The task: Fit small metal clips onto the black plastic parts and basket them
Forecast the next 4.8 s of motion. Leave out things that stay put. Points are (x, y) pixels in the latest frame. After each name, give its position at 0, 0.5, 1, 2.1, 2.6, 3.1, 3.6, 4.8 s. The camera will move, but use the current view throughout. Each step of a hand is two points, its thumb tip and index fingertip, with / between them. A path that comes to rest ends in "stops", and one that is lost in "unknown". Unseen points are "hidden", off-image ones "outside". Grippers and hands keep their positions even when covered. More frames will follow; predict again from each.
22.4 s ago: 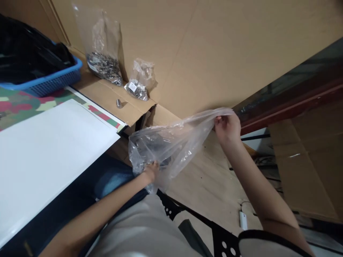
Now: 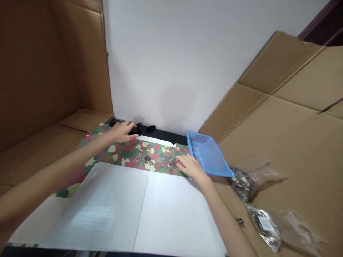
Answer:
black plastic part: (133, 131) (128, 132) (137, 123) (170, 143) (168, 143) (166, 142) (164, 140) (155, 141)
small metal clip: hidden hidden (170, 151) (182, 134) (180, 135) (177, 134) (176, 134) hidden
left hand: (138, 134)/(136, 127) (133, 136)/(132, 133) (144, 123)/(144, 128) (165, 149)/(161, 148) (164, 148)/(158, 147) (163, 148)/(157, 146) (162, 147)/(157, 147) (166, 143)/(163, 150)
right hand: (179, 163)/(178, 164) (164, 161)/(167, 156) (167, 151)/(169, 154) (184, 134)/(186, 142) (182, 134)/(185, 142) (180, 133)/(182, 141) (178, 135)/(179, 141) (166, 151)/(162, 147)

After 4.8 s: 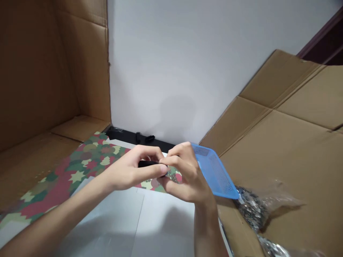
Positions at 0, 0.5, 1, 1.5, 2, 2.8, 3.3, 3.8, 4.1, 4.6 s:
black plastic part: (151, 166) (153, 170) (153, 169) (149, 162) (151, 165) (210, 146) (212, 148) (199, 164) (196, 169) (195, 173)
left hand: (165, 165)/(161, 173) (164, 172)/(163, 177) (166, 169)/(161, 174) (159, 160)/(157, 162) (159, 161)/(159, 164) (145, 170)/(145, 175) (143, 178)/(142, 185) (168, 160)/(163, 163) (163, 159)/(168, 164) (174, 165)/(174, 166)
right hand: (164, 172)/(160, 169) (164, 174)/(162, 172) (162, 174)/(160, 169) (162, 166)/(167, 162) (168, 167)/(171, 170) (200, 153)/(204, 144) (202, 158)/(213, 149) (188, 171)/(201, 158) (184, 175)/(197, 161) (184, 179)/(198, 168)

